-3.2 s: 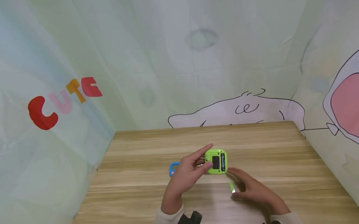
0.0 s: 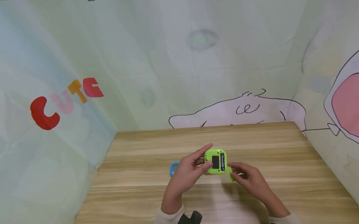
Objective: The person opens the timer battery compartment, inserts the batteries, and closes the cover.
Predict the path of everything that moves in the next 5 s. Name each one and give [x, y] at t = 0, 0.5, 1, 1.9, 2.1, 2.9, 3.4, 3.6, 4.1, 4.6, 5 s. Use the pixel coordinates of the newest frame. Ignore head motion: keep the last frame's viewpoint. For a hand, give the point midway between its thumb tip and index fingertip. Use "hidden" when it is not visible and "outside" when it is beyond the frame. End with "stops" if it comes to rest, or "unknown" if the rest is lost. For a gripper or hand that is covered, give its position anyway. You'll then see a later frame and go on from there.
green battery cover: [231, 173] [231, 160] [230, 160] [227, 161] stops
right hand: [221, 168] [224, 155] stops

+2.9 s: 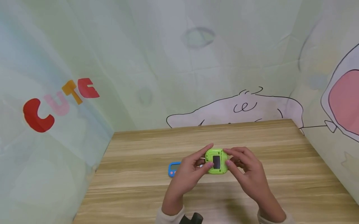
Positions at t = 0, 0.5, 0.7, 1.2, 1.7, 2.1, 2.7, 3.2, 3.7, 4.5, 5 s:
green digital timer: [217, 161] [217, 162] [217, 162] [218, 162] [217, 163] [217, 163] [215, 162] [215, 160] [214, 158] [213, 156] [213, 155]
right hand: [218, 156] [219, 154] [220, 154] [219, 156] [220, 156] [219, 156] [218, 156] [215, 154] [212, 160] [210, 159] [211, 155]

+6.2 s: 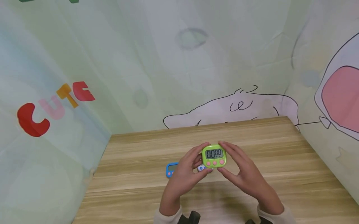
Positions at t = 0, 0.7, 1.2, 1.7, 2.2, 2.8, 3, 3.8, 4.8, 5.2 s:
green digital timer: [214, 156] [218, 158] [218, 159] [226, 158] [231, 162] [237, 161] stops
white digital timer: [203, 166] [203, 166] [203, 166] [203, 166] [205, 165] [207, 164] [207, 164] [207, 162] [212, 154] [215, 154]
right hand: [211, 155] [212, 158] [213, 158] [221, 157] [226, 161] [231, 160] [231, 160] [230, 157] [214, 151] [212, 152]

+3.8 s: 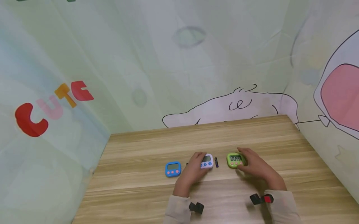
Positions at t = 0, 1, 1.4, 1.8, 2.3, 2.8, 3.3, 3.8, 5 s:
white digital timer: [206, 161] [210, 153] [214, 153] [216, 154] [216, 151] [218, 150] [216, 150] [217, 153] [220, 153]
left hand: [201, 159] [205, 151] [209, 152] [211, 152] [210, 150] [208, 148] [203, 145] [206, 148] [208, 149]
right hand: [229, 156] [213, 150] [211, 152] [211, 151] [210, 150] [214, 149] [213, 150] [212, 152] [215, 147]

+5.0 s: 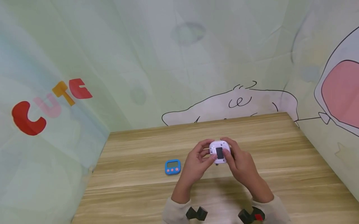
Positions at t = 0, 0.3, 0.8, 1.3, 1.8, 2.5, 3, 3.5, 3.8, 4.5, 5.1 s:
white digital timer: [219, 152] [219, 152] [217, 151] [216, 150] [213, 149] [213, 150] [213, 150] [209, 147] stops
white battery cover: [227, 151] [229, 150] [229, 149] [226, 149] [224, 150] [224, 150] [224, 151] [222, 151] [218, 154] [208, 174] [209, 176]
left hand: [208, 147] [208, 148] [206, 147] [204, 146] [201, 145] [201, 145] [201, 145] [197, 143] stops
right hand: [215, 145] [216, 145] [220, 146] [219, 146] [218, 147] [217, 147] [218, 147] [216, 148] [211, 150] [200, 168] [201, 170]

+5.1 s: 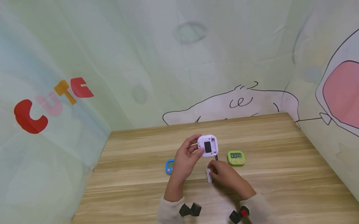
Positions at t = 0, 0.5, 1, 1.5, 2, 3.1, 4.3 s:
right hand: [202, 170] [202, 168] [205, 161] [206, 156] [207, 157] [211, 151] [209, 151]

